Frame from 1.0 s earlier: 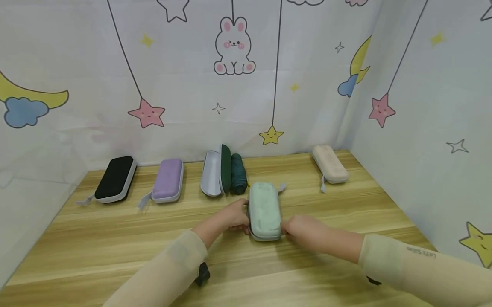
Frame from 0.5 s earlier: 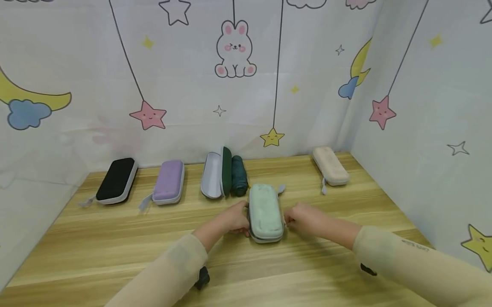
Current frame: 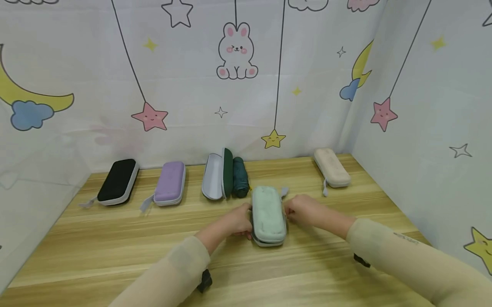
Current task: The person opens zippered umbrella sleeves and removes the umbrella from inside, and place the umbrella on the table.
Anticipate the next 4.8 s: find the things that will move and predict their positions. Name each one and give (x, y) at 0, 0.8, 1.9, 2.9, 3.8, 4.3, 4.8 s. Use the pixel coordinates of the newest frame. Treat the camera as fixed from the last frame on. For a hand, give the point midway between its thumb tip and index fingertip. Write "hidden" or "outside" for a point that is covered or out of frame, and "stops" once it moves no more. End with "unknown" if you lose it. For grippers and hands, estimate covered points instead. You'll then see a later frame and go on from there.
mint green zippered umbrella case: (269, 216) (274, 219) (279, 221) (284, 220) (286, 219) (283, 221) (282, 218)
mint green folded umbrella: hidden hidden (272, 221) (276, 223) (277, 220) (292, 203) (326, 191)
left hand: (248, 219) (254, 219) (253, 225) (259, 235) (259, 234) (255, 225) (249, 227)
right hand: (284, 215) (278, 201) (272, 217) (266, 218) (268, 207) (282, 187) (317, 181)

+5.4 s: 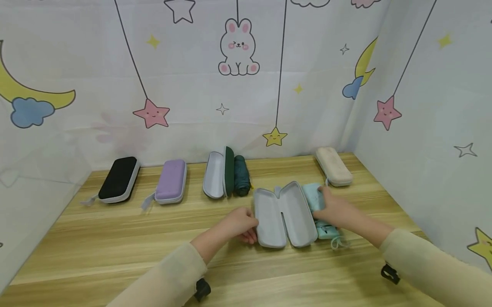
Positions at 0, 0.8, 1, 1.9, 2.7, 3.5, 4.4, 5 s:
mint green zippered umbrella case: (284, 217) (286, 216) (287, 215) (282, 181) (280, 168) stops
mint green folded umbrella: (321, 211) (317, 214) (317, 213) (306, 182) (303, 171) stops
beige zippered umbrella case: (334, 166) (334, 166) (334, 166) (334, 166) (334, 166) (332, 164) (333, 166) (338, 178)
left hand: (251, 223) (261, 221) (263, 224) (265, 195) (265, 181) (267, 193) (273, 213) (279, 218)
right hand: (310, 198) (308, 220) (311, 229) (298, 195) (296, 181) (326, 186) (327, 176) (330, 191)

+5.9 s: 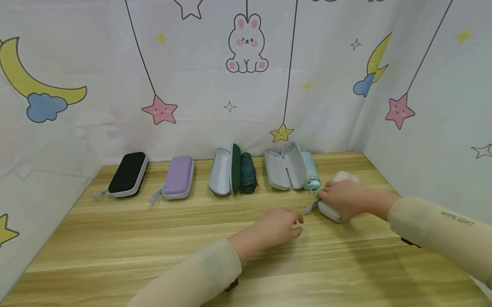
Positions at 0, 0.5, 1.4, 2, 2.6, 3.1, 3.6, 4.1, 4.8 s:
beige zippered umbrella case: (339, 196) (331, 204) (326, 208) (311, 217) (302, 220) (298, 223) (294, 225) (291, 225) (289, 226)
left hand: (297, 226) (295, 222) (286, 219) (274, 222) (266, 228) (259, 225) (251, 227) (248, 227) (248, 224)
right hand: (325, 208) (313, 213) (317, 206) (302, 214) (294, 219) (294, 213) (283, 219) (272, 219) (289, 233)

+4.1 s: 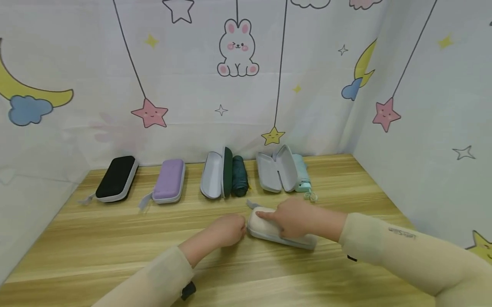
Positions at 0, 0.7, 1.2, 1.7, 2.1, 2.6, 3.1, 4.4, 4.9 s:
beige zippered umbrella case: (282, 228) (280, 229) (276, 234) (271, 234) (265, 230) (261, 227) stops
left hand: (240, 231) (240, 227) (238, 227) (239, 230) (238, 238) (234, 251) (246, 260) (241, 231) (242, 220)
right hand: (263, 221) (281, 235) (274, 242) (261, 239) (255, 235) (251, 232) (250, 237) (250, 260) (255, 263)

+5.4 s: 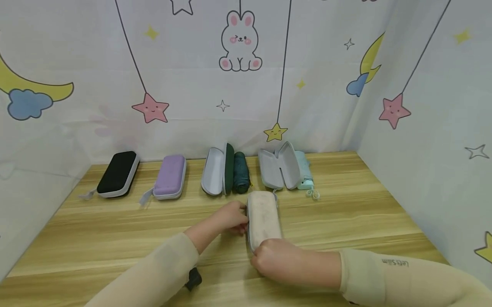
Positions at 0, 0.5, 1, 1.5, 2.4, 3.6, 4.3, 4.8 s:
beige zippered umbrella case: (264, 223) (265, 223) (260, 224) (258, 225) (258, 227) (257, 230) (266, 231) (270, 231)
left hand: (242, 212) (243, 212) (239, 210) (237, 211) (236, 213) (235, 231) (235, 232) (240, 230)
right hand: (260, 260) (260, 262) (275, 262) (279, 249) (274, 219) (239, 228) (260, 223) (250, 219)

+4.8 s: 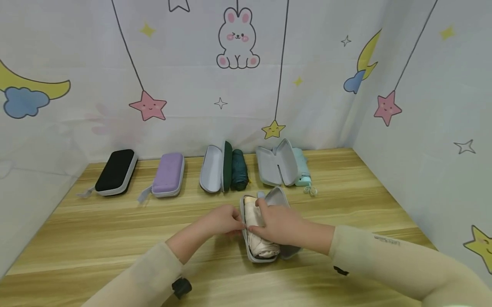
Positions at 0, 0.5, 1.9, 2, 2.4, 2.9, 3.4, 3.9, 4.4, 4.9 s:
beige zippered umbrella case: (268, 227) (268, 226) (255, 225) (255, 225) (258, 225) (274, 227) (305, 228) (329, 223) (328, 220) (327, 216)
beige folded umbrella: (259, 228) (259, 227) (287, 216) (287, 216) (288, 218) (302, 223) (330, 224) (354, 219) (349, 207) (349, 207)
left hand: (238, 227) (239, 227) (223, 225) (224, 225) (228, 225) (250, 227) (282, 228) (305, 224) (307, 222) (301, 221)
right hand: (248, 216) (249, 211) (278, 202) (276, 203) (277, 208) (293, 216) (322, 218) (346, 213) (327, 225) (335, 228)

